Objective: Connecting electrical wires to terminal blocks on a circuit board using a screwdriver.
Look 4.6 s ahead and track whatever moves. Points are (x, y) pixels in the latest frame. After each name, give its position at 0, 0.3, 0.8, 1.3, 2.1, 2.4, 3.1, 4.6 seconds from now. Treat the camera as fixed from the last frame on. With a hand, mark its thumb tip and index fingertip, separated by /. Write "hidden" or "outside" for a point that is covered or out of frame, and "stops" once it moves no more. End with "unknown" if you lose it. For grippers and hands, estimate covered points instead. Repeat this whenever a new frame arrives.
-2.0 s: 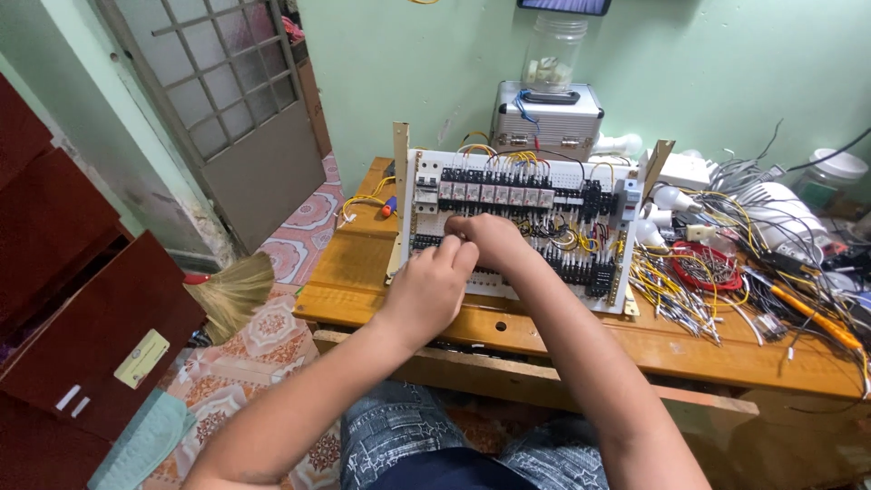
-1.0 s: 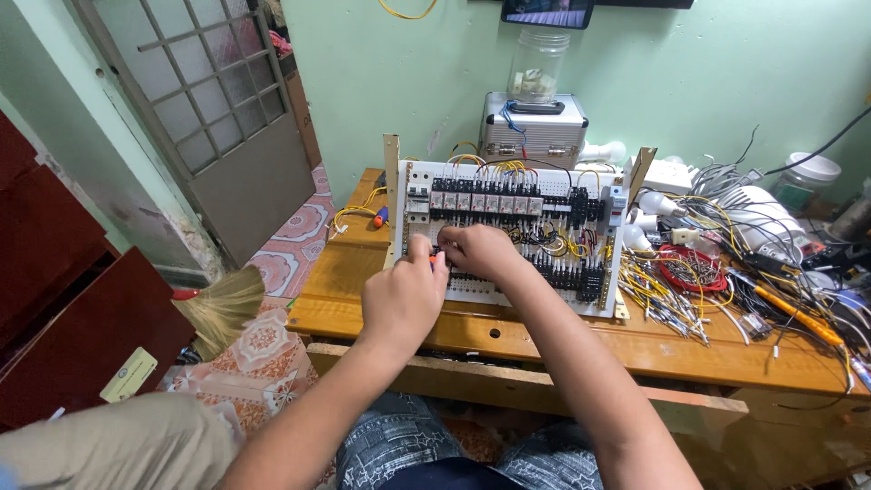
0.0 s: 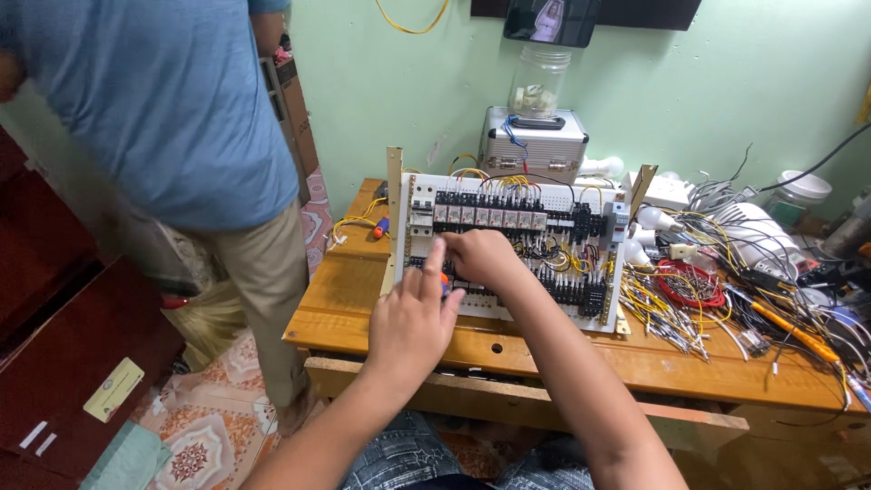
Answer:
orange and blue screwdriver: (444, 282) (444, 287) (438, 291) (422, 272) (439, 250) (460, 248) hidden (435, 236)
short yellow wire with white ends: hidden hidden (466, 262) (458, 272) (474, 282) (472, 276) (474, 269) (467, 288)
left hand: (456, 291)/(440, 247) (447, 298)/(443, 257) (444, 300)/(448, 272) (428, 282)/(428, 262) (440, 253)/(443, 243) (452, 246)/(459, 235) (458, 231)/(450, 206) (437, 247)/(453, 220)
right hand: (450, 252)/(444, 246) (452, 258)/(447, 258) (503, 298)/(493, 300) (480, 278)/(474, 272) (460, 275)/(452, 270) (458, 274)/(458, 273) (459, 273)/(464, 278) (502, 308)/(496, 304)

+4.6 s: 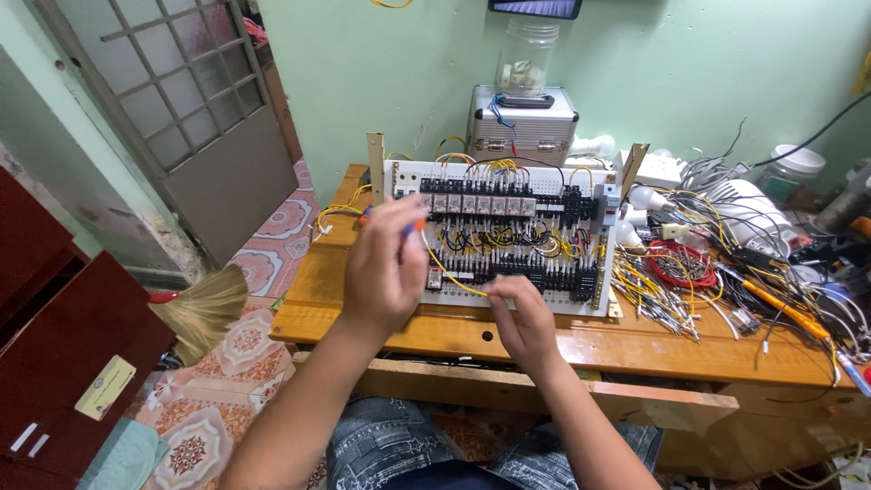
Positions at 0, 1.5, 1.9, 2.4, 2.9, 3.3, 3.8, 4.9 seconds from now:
orange and blue screwdriver: (412, 227) hidden hidden hidden (416, 463) (423, 450) (399, 423) (395, 417)
short yellow wire with white ends: (452, 278) (474, 384) (474, 393) (469, 399) (493, 428) (503, 407) (483, 405) (686, 264)
left hand: (414, 239)/(430, 210) (422, 403)/(434, 392) (426, 412)/(434, 400) (405, 400)/(424, 383) (439, 476)/(456, 468) (450, 452)/(462, 441) (425, 416)/(436, 401) (422, 411)/(430, 382)
right hand: (488, 297)/(481, 293) (527, 377)/(518, 370) (526, 385)/(522, 378) (525, 409)/(519, 403) (534, 391)/(528, 387) (549, 379)/(546, 369) (529, 407)/(545, 412) (688, 285)/(691, 287)

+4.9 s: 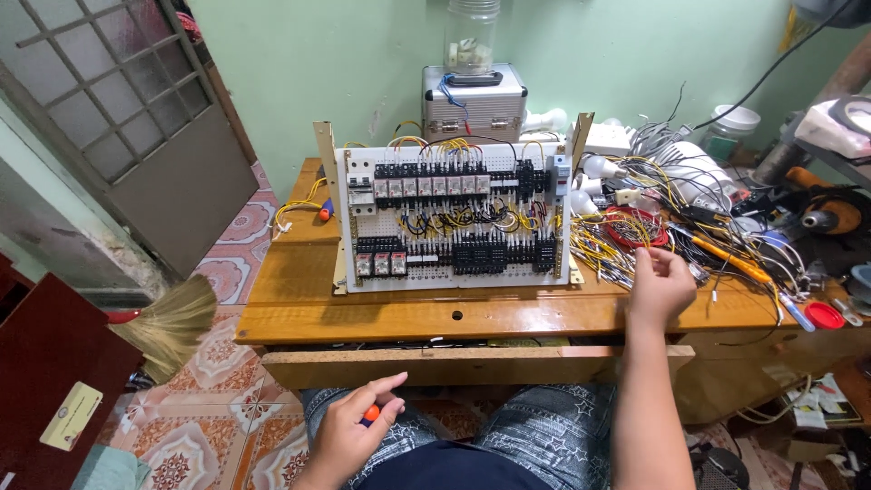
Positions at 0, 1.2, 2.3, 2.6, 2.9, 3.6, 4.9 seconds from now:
orange and blue screwdriver: (370, 414) (353, 257) (388, 217) (389, 211) (385, 213) (373, 261) (402, 267)
left hand: (397, 404)/(403, 375) (372, 261)/(354, 246) (401, 214)/(383, 185) (402, 211)/(381, 167) (387, 217)/(379, 171) (380, 264)/(371, 252) (421, 290)/(415, 273)
right hand: (643, 251)/(645, 253) (466, 265)/(463, 256) (406, 229)/(410, 230) (406, 230)/(409, 232) (405, 240)/(406, 237) (448, 214)/(446, 214) (417, 244)/(407, 236)

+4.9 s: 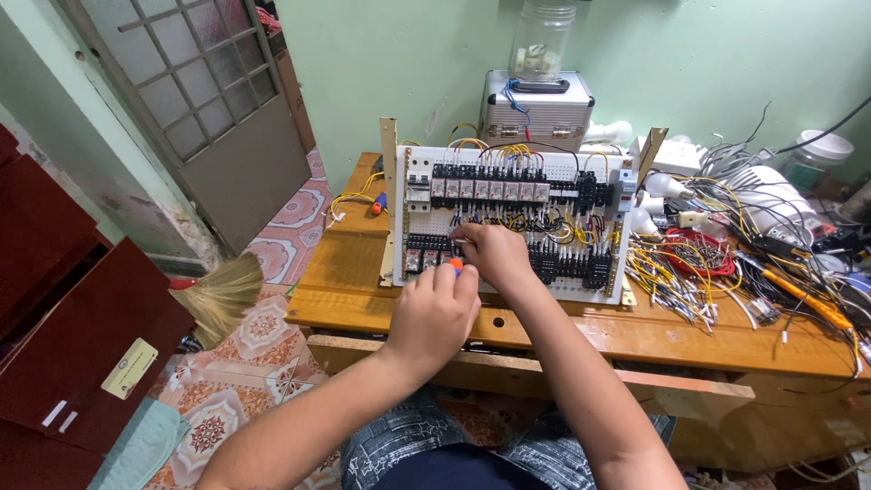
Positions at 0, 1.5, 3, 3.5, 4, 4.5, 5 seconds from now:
orange and blue screwdriver: (455, 265) (445, 276) (425, 384) (436, 372) (439, 382) (445, 391) (439, 406)
short yellow wire with white ends: (460, 241) (459, 242) (527, 369) (528, 375) (527, 370) (551, 380) (552, 397)
left hand: (471, 290)/(467, 273) (455, 270)/(444, 263) (459, 373)/(460, 372) (466, 363)/(470, 373) (471, 373)/(474, 372) (474, 383)/(473, 389) (470, 399)/(469, 403)
right hand: (468, 245)/(458, 236) (466, 243)/(456, 235) (586, 361)/(573, 386) (603, 342)/(594, 380) (581, 358)/(581, 360) (607, 373)/(601, 376) (609, 393)/(607, 396)

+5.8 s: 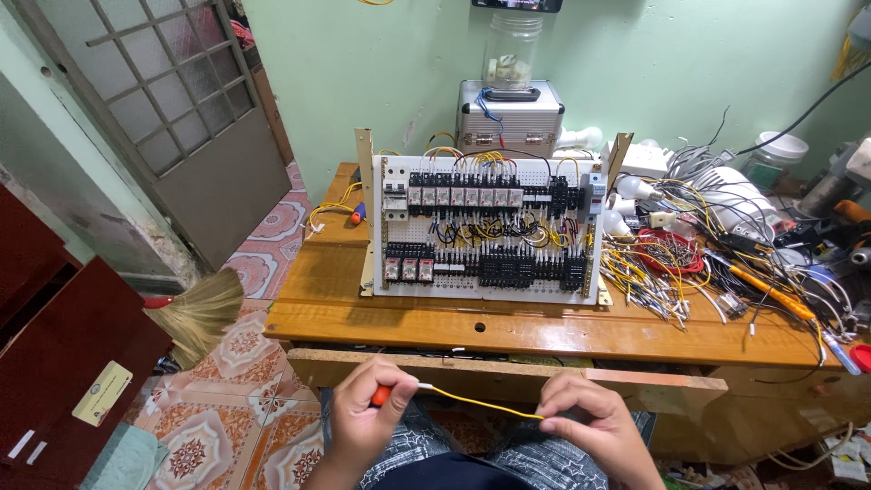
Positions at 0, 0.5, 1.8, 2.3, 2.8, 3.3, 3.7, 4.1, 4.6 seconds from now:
orange and blue screwdriver: (381, 396) (442, 433) (391, 381) (403, 378) (410, 380) (412, 376) (391, 356) (379, 290) (398, 273)
short yellow wire with white ends: (487, 404) (484, 430) hidden hidden hidden hidden hidden hidden hidden
left hand: (413, 384)/(412, 393) (479, 429)/(471, 427) (401, 370)/(408, 349) (407, 367)/(402, 335) (419, 373)/(411, 338) (421, 373)/(409, 336) (405, 368)/(394, 342) (395, 301)/(375, 296) (413, 284)/(401, 277)
right hand: (535, 423)/(537, 420) (488, 439)/(483, 437) (641, 309)/(635, 312) (638, 254)/(634, 257) (606, 268)/(602, 248) (603, 268)/(601, 250) (642, 260)/(642, 242) (468, 261)/(465, 249) (435, 239)/(430, 239)

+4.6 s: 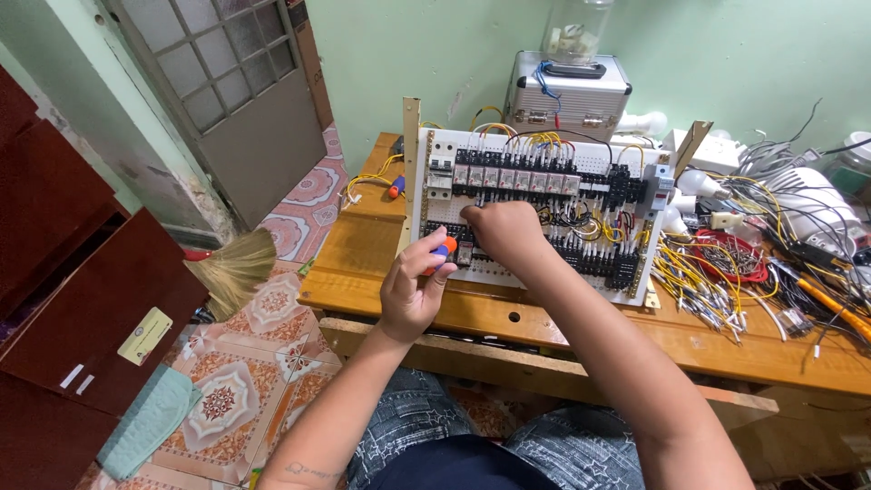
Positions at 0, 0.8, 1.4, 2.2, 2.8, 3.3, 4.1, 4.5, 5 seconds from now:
orange and blue screwdriver: (440, 253) (466, 239) (464, 238) (461, 237) hidden hidden hidden hidden hidden
left hand: (454, 266)/(443, 258) (466, 263)/(480, 240) (489, 264)/(488, 233) (484, 249)/(471, 235) (481, 244)/(469, 245) (479, 235)/(461, 212) (466, 220)/(452, 215) (458, 242)/(446, 235) (450, 246)/(446, 255)

